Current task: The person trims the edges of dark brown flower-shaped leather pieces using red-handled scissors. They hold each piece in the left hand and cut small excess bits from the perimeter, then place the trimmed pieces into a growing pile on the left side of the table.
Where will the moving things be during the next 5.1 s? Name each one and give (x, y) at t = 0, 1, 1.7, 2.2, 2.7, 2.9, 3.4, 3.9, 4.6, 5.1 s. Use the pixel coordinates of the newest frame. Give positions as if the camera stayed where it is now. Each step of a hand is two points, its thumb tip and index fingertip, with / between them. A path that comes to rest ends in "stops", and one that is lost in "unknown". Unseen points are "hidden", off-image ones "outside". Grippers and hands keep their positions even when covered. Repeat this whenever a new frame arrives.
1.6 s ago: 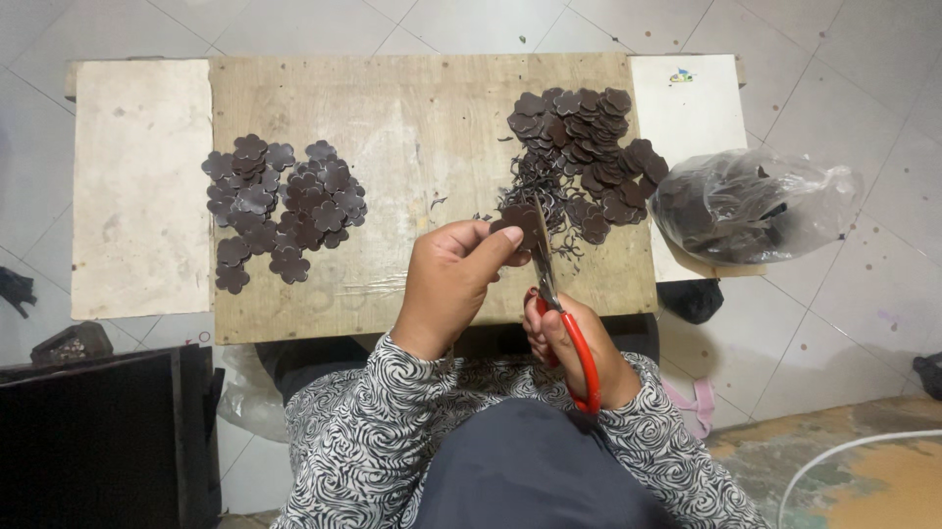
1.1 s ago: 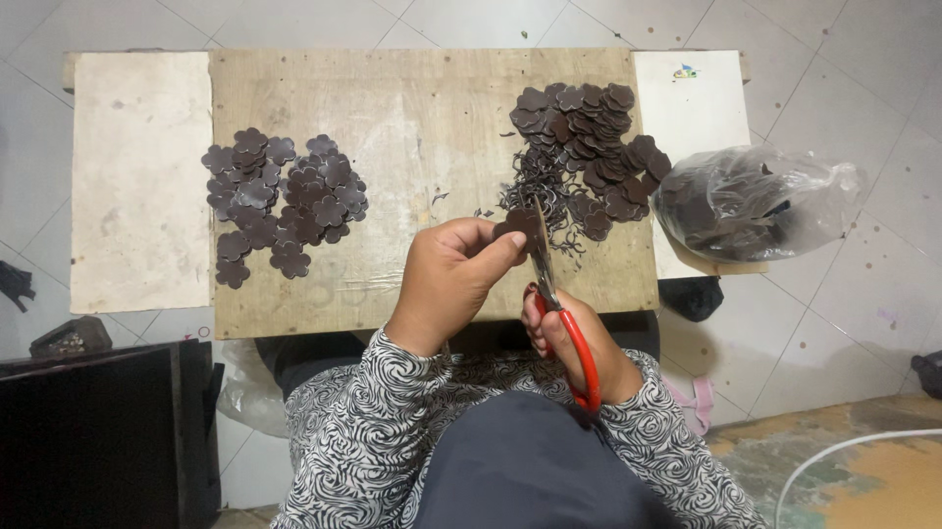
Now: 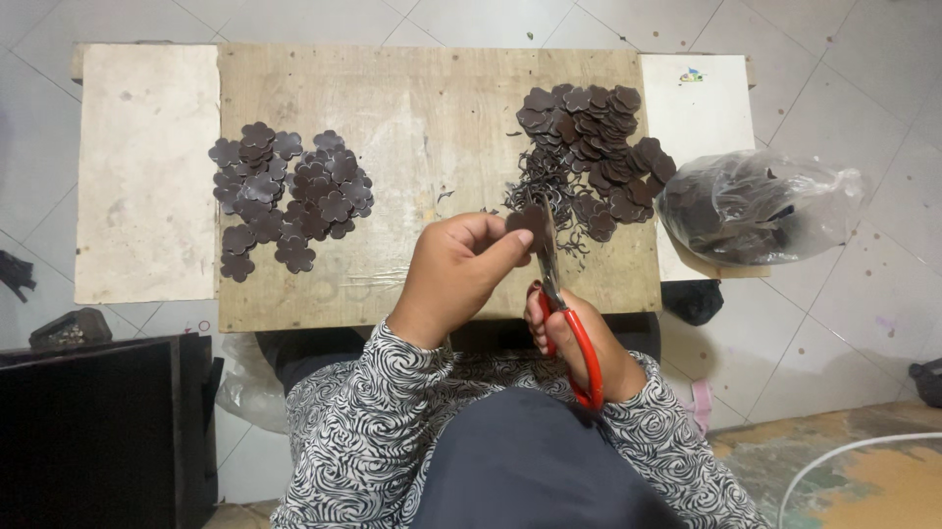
dark brown leather flower piece: (527, 228) (525, 230) (534, 246) (532, 242) (534, 246) (535, 244) (538, 252) (539, 254) (537, 246) (533, 242)
left hand: (523, 237)/(523, 250) (522, 239)/(522, 247) (533, 258)/(532, 258) (529, 249)/(531, 247) (533, 253)/(535, 253) (531, 251)/(533, 251) (537, 255)/(540, 266) (536, 258)/(538, 263) (534, 250)/(536, 253) (529, 243)/(533, 247)
right hand: (553, 313)/(537, 326) (550, 316)/(536, 329) (565, 325)/(528, 332) (562, 324)/(533, 332) (564, 323)/(531, 328) (570, 326)/(531, 330) (576, 329)/(526, 326) (568, 320)/(536, 330) (558, 304)/(540, 322) (556, 303)/(545, 326)

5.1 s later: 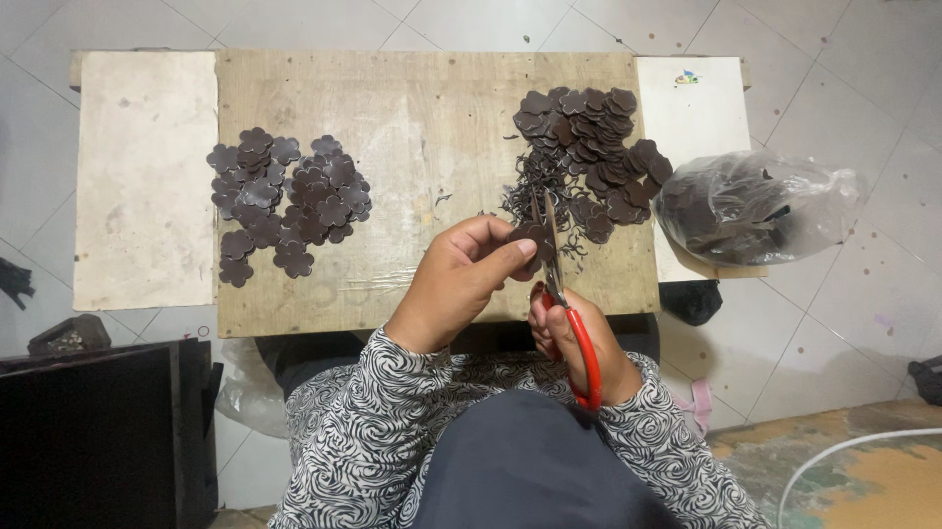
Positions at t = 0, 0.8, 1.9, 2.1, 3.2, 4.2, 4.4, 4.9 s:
dark brown leather flower piece: (531, 244) (510, 248) (510, 249) (517, 243) (513, 238) stops
left hand: (527, 245)/(531, 249) (509, 242)/(509, 248) (511, 245)/(511, 251) (518, 240)/(524, 236) (513, 244)/(517, 249) (518, 246)/(524, 252) (513, 244)/(513, 255) (516, 242)/(518, 247)
right hand: (555, 305)/(544, 328) (546, 323)/(523, 329) (547, 315)/(538, 337) (553, 314)/(539, 333) (546, 315)/(538, 331) (550, 313)/(537, 327) (548, 315)/(539, 331) (546, 316)/(539, 334)

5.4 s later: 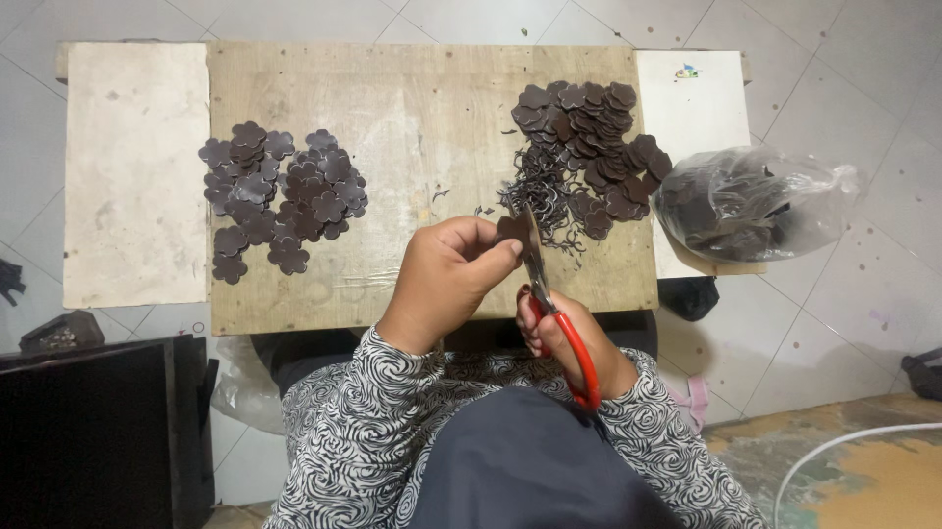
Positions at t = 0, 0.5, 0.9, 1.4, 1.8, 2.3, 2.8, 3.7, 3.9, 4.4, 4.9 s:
dark brown leather flower piece: (515, 235) (516, 233) (519, 237) (520, 239) (523, 244) (530, 252) (530, 255) (530, 261) (535, 260) (535, 256) (530, 250)
left hand: (513, 247)/(513, 251) (513, 242)/(515, 247) (518, 250)/(516, 251) (520, 250)/(522, 245) (521, 257)/(524, 253) (526, 259)/(529, 256) (527, 264)/(533, 264) (527, 264)/(530, 268) (532, 262)/(533, 265) (528, 255)/(531, 259) (529, 254)/(529, 258)
right hand: (548, 318)/(532, 330) (544, 316)/(530, 330) (545, 321)/(529, 330) (548, 323)/(526, 331) (551, 326)/(517, 330) (564, 332)/(511, 325) (564, 337)/(506, 309) (564, 331)/(528, 327) (559, 322)/(530, 324) (566, 325)/(525, 322) (550, 309)/(530, 323)

